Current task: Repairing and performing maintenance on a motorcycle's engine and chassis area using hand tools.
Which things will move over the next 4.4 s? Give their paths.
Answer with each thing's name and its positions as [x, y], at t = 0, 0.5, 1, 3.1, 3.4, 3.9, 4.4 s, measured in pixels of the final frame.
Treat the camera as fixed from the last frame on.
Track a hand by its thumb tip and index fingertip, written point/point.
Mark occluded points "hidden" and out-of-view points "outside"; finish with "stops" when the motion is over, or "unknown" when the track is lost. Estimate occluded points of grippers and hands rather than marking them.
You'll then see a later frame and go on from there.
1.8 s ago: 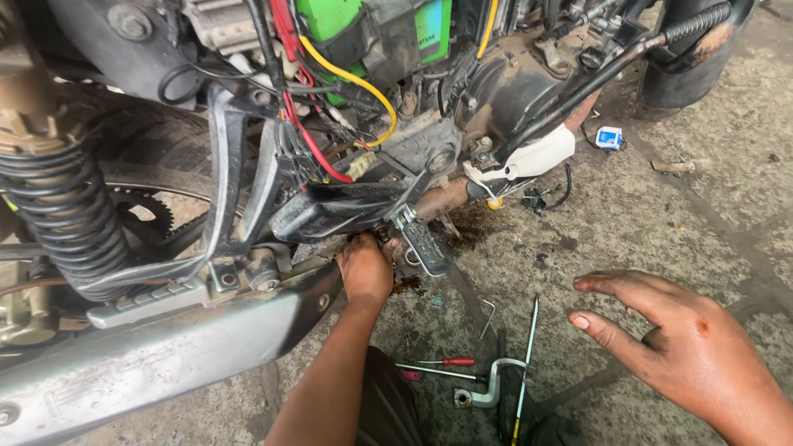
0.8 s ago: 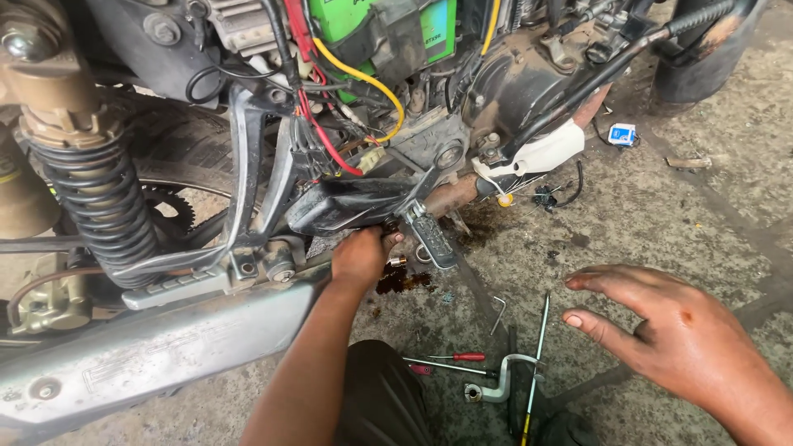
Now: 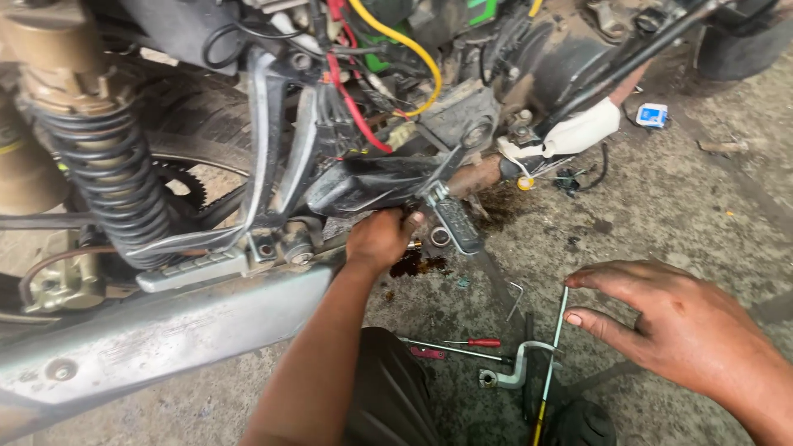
left hand: [423, 216]/[404, 225] [421, 207]/[400, 222] [417, 209]/[394, 221] [400, 211]/[374, 217] [411, 222]/[385, 231] [408, 228]/[384, 233] [403, 233]/[393, 236]
right hand: [569, 324]/[574, 284] [594, 338]/[601, 302] [603, 352]/[605, 311] outside [671, 331]/[679, 325] [668, 300]/[672, 296] [675, 311]/[662, 305]

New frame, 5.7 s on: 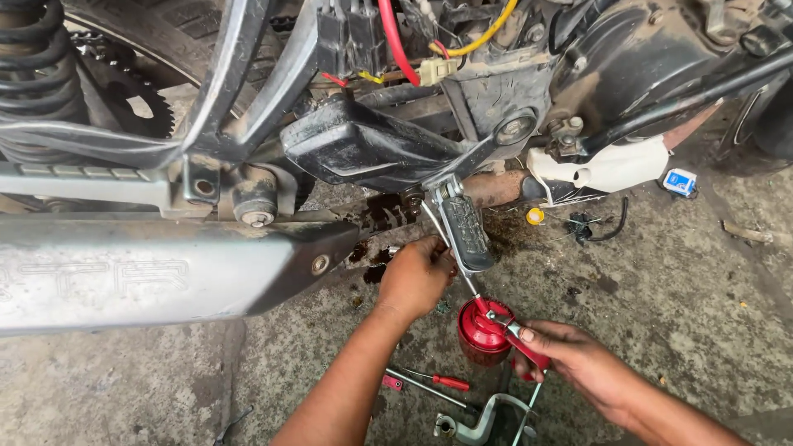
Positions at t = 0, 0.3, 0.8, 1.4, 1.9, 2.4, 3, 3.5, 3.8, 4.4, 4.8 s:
red pump oil can: [487, 330] [490, 326] [495, 333] [498, 328] [494, 327] [483, 334] [469, 340] [480, 332] [484, 326] [494, 337] [515, 331]
left hand: [454, 255]/[450, 256] [447, 253]/[450, 256] [446, 251]/[453, 259] [448, 252]/[455, 253] [447, 251]/[449, 251] [448, 252]/[444, 261] [433, 234]/[425, 240] [408, 204]/[406, 215] [406, 203]/[403, 213] [407, 203]/[411, 226] [408, 202]/[412, 227]
right hand: [521, 328]/[510, 341] [527, 325]/[514, 339] [539, 320]/[530, 341] [540, 318]/[531, 341] [543, 316]/[535, 339] [536, 317]/[520, 340] [520, 319]/[509, 339] [527, 315]/[519, 339] [526, 316]/[516, 334] [538, 325]/[527, 342] [565, 320]/[549, 331]

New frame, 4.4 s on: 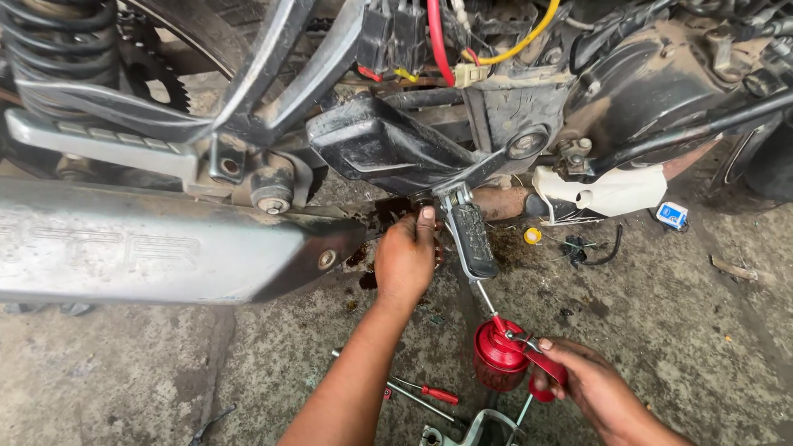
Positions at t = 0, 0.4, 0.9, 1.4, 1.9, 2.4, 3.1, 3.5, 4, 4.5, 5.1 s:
red pump oil can: [502, 352] [521, 348] [525, 347] [487, 360] [450, 345] [423, 345] [421, 345] [449, 338] [574, 304] [604, 336] [618, 342]
left hand: [430, 212]/[431, 236] [431, 212]/[430, 236] [433, 214]/[426, 239] [432, 213]/[416, 242] [437, 215]/[407, 236] [435, 219]/[411, 238] [438, 217]/[413, 236] [434, 206]/[424, 227] [434, 214]/[429, 229] [431, 211]/[431, 230] [423, 215]/[424, 233]
right hand: [547, 343]/[534, 359] [572, 340]/[555, 350] [580, 337]/[563, 343] [539, 349]/[525, 360] [505, 349]/[483, 353] [453, 365]/[430, 356] [435, 365]/[415, 352] [491, 356]/[471, 352] [599, 326]/[588, 315] [652, 353]/[635, 349] [556, 357]/[553, 344]

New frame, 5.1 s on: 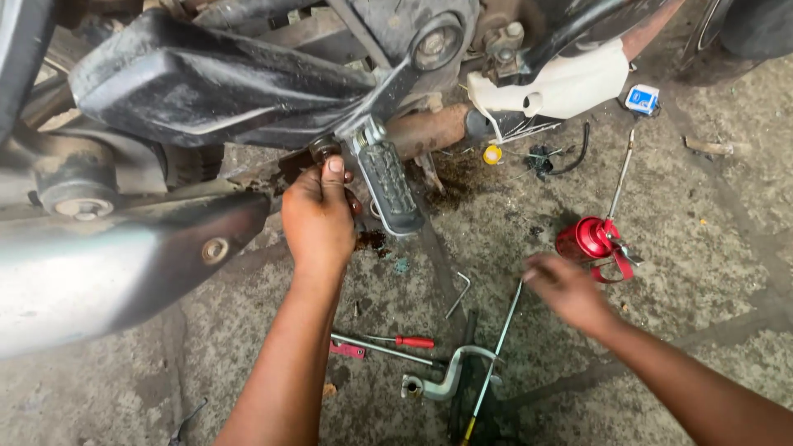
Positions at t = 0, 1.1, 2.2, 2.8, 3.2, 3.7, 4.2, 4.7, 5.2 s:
curved metal brake pedal lever: [455, 365] [468, 309] [445, 253] [374, 226] [372, 225] [366, 215] [365, 209] stops
left hand: [337, 158]/[349, 180] [331, 165]/[351, 185] [353, 318]/[337, 290] [330, 216]/[318, 200] [338, 216]/[330, 189] [343, 215]/[330, 190] stops
right hand: [534, 282]/[532, 268] [494, 313]/[481, 311] [491, 245]/[470, 236] [418, 231]/[409, 221] [401, 235]/[398, 225] [387, 229]/[383, 237] [419, 205]/[399, 217] [422, 202]/[402, 212] [416, 201]/[400, 209]

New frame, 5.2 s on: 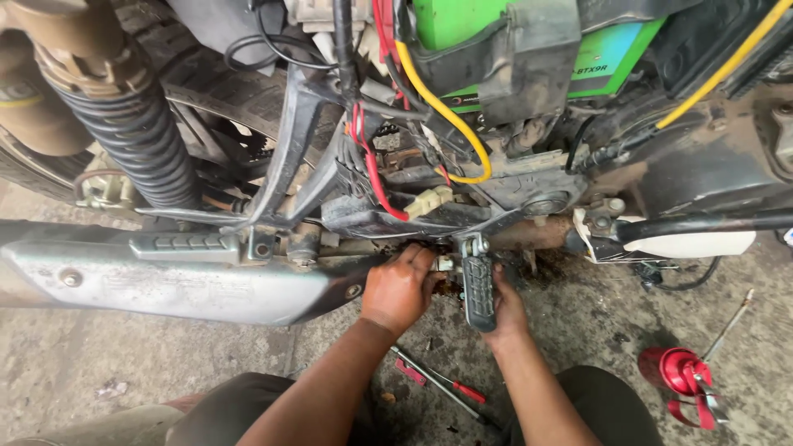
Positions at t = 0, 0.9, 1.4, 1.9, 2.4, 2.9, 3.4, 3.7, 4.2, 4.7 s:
right hand: [498, 266]/[484, 266] [496, 266]/[483, 265] [485, 269]/[469, 277] [490, 268]/[471, 275] [490, 264]/[470, 275] [485, 260]/[465, 269] [487, 262]/[462, 273] [476, 261]/[461, 267] [518, 259]/[508, 262] [710, 388]/[725, 388]

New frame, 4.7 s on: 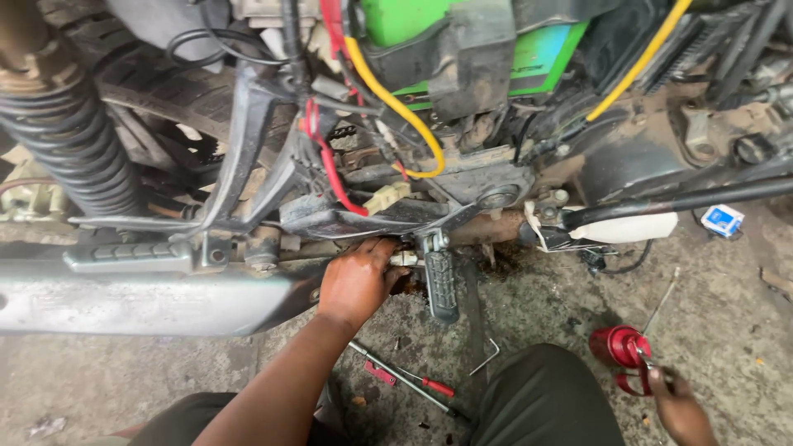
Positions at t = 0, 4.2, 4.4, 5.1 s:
red pump oil can: [622, 347] hidden [491, 399] [503, 400]
left hand: [405, 271]/[394, 245] [437, 308]/[414, 315] [436, 308]/[414, 318] [441, 309]/[413, 308]

